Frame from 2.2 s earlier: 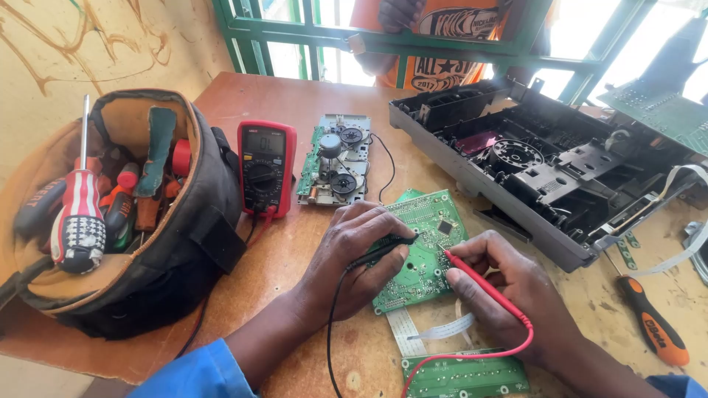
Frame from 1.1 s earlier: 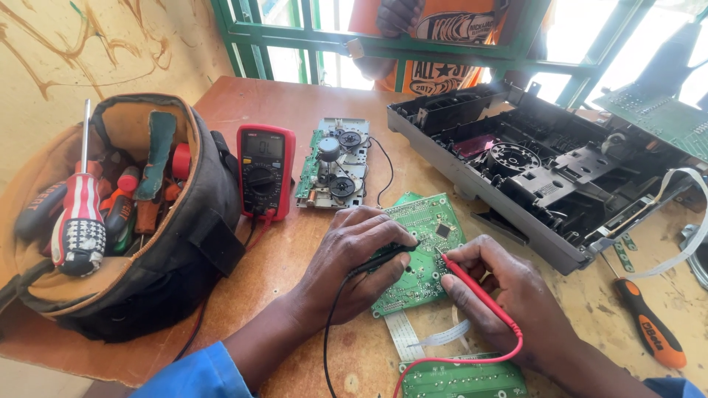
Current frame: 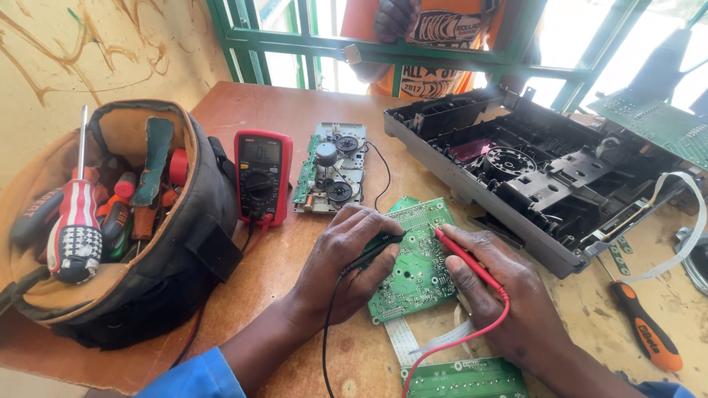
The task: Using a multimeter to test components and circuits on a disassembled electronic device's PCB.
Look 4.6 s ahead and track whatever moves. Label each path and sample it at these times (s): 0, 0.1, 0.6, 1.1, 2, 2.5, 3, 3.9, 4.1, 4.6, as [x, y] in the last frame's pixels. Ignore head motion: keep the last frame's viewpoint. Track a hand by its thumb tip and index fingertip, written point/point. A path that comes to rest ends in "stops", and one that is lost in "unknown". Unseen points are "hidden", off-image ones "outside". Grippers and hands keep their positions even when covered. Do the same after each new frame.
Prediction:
black multimeter probe: [373, 251] [373, 251] [373, 252] [373, 253] [374, 253] [374, 252] [375, 253] [386, 243] stops
left hand: [399, 246]/[400, 241] [398, 247]/[401, 241] [397, 247]/[399, 242] [400, 248]/[401, 242] [400, 249]/[402, 243] [399, 248]/[401, 244] [403, 250]/[404, 242] [415, 244]/[417, 223] stops

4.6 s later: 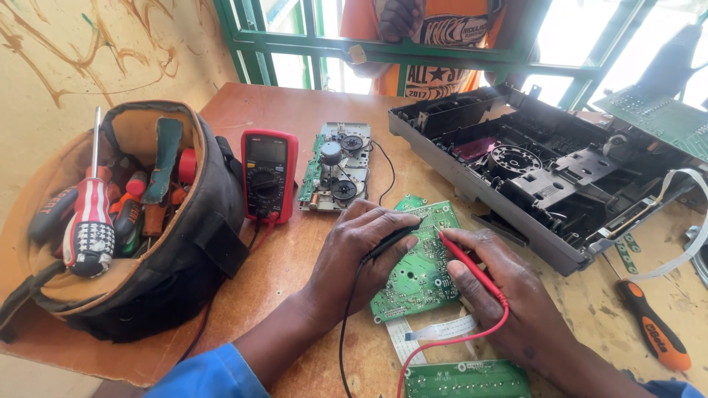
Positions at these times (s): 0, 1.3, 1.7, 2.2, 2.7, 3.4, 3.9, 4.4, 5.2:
red multimeter probe: [471, 264] [473, 269] [473, 268] [472, 270] [471, 271] [478, 266] [507, 275] [494, 278] [487, 278]
black multimeter probe: [389, 241] [388, 244] [389, 243] [388, 244] [388, 245] [385, 239] [381, 268] [388, 260] [389, 260]
left hand: [418, 240]/[421, 222] [416, 241]/[420, 225] [416, 240]/[419, 225] [416, 241]/[421, 227] [417, 242]/[422, 228] [413, 235]/[415, 220] [410, 265]/[409, 263] [416, 259]/[417, 253] [420, 262]/[420, 252]
right hand: [454, 268]/[440, 234] [452, 267]/[438, 236] [452, 268]/[438, 236] [451, 269]/[438, 237] [450, 268]/[437, 238] [458, 263]/[446, 233] [475, 261]/[462, 256] [463, 266]/[450, 254] [457, 267]/[446, 255]

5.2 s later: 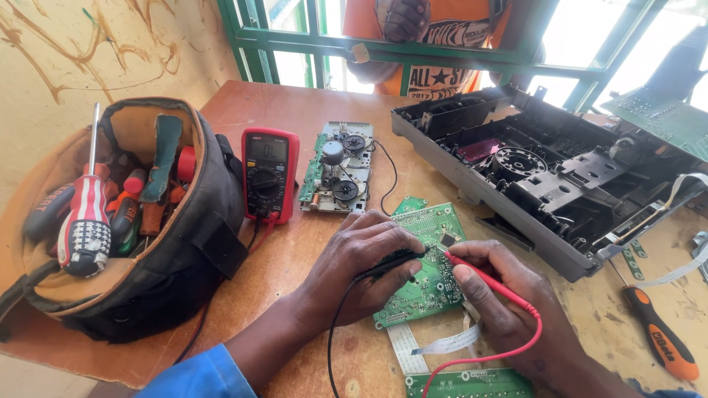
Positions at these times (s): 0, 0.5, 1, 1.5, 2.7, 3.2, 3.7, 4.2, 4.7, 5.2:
black multimeter probe: [391, 263] [395, 261] [387, 261] [388, 262] [389, 262] [390, 263] [390, 262] [389, 262] [390, 262] [339, 233]
left hand: [422, 265]/[423, 255] [425, 262]/[423, 252] [414, 264]/[415, 253] [417, 263]/[416, 252] [418, 261]/[415, 253] [420, 264]/[419, 254] [420, 262]/[418, 250] [420, 264]/[416, 254] [418, 263]/[416, 254] [363, 224]/[363, 216]

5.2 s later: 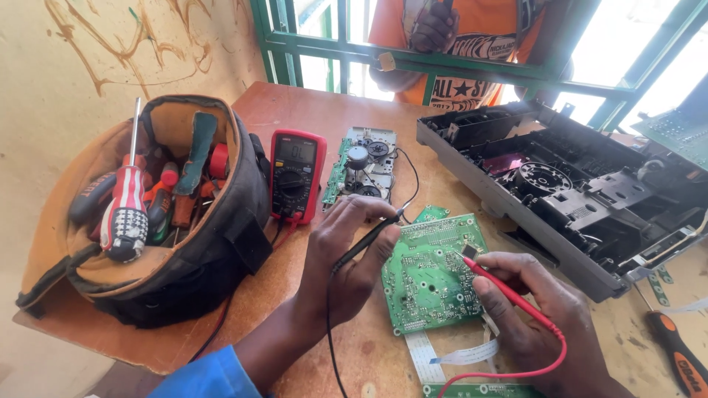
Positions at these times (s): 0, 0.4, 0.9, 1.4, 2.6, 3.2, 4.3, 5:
red multimeter probe: [510, 294] [456, 255] [456, 264] [456, 264] [451, 266] stops
black multimeter probe: [370, 237] [366, 257] [366, 263] stops
left hand: [395, 229]/[394, 221] [390, 244]/[388, 236] [387, 247]/[385, 245] [388, 251]/[386, 245] [384, 248]/[380, 248] [386, 250]/[382, 249] [381, 251]/[375, 250] [381, 248]/[375, 248]
right hand: [478, 286]/[476, 266] [433, 255]/[423, 226] [436, 264]/[433, 243] [436, 264]/[433, 242] [433, 267]/[428, 243] stops

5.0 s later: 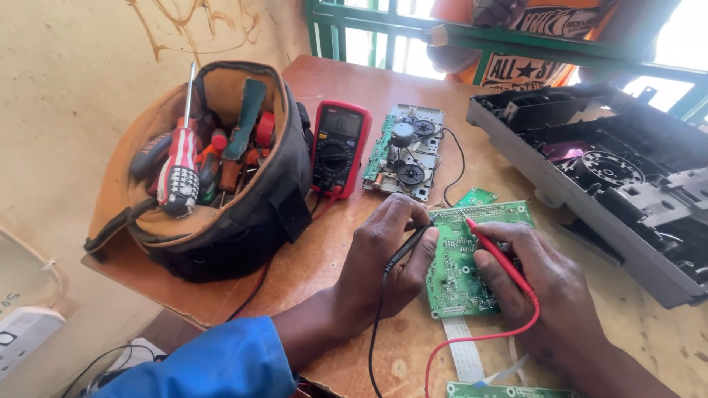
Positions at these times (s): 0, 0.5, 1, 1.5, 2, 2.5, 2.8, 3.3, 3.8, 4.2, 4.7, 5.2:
red multimeter probe: [501, 259] [506, 261] [528, 262] [539, 271] [540, 276] [539, 276] [540, 276] [540, 279] stops
black multimeter probe: [408, 244] [413, 250] [434, 252] [453, 258] [447, 265] [447, 264] [447, 267] [447, 267] [447, 267] [447, 267] [446, 268] [443, 262]
large green circuit board with square chip: [479, 259] [479, 259] [502, 275] [517, 283] [517, 288] stops
left hand: [430, 231]/[423, 229] [437, 236]/[429, 237] [457, 240]/[450, 239] [470, 248]/[462, 245] [472, 251]/[461, 249] [470, 251]/[461, 248] [469, 254]/[460, 249] [471, 254]/[460, 249] [471, 252]/[459, 251] [471, 253]/[459, 252] [470, 251]/[460, 251] [467, 247]/[457, 249]
right hand: [482, 259]/[476, 231] [487, 261]/[481, 232] [507, 262]/[499, 237] [518, 271]/[509, 246] [516, 273]/[506, 248] [518, 273]/[502, 250] [519, 273]/[504, 250] [518, 276]/[503, 252] [517, 275]/[501, 251] [517, 274]/[502, 251] [516, 273]/[501, 252] [515, 279]/[496, 256]

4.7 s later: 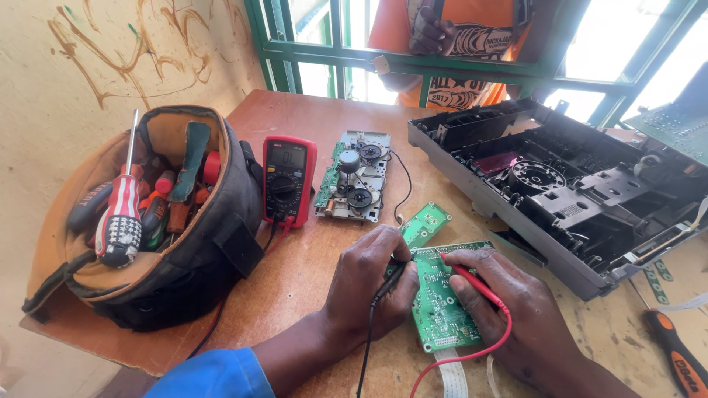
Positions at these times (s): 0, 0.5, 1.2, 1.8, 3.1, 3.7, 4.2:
red multimeter probe: [479, 285] [476, 287] [485, 278] [489, 274] [504, 255] [513, 270] [496, 283]
black multimeter probe: [388, 284] [384, 279] [378, 269] [385, 265] [421, 232] [408, 244] [408, 245]
left hand: [409, 265]/[399, 267] [405, 262]/[396, 266] [404, 258]/[396, 261] [411, 261]/[403, 256] [449, 235]/[440, 227] [432, 245]/[434, 238] [430, 247]/[431, 240]
right hand: [454, 281]/[442, 262] [451, 287]/[436, 267] [460, 275]/[446, 260] [466, 270]/[455, 257] [477, 267]/[481, 219] [489, 260]/[471, 238] [478, 281]/[464, 255]

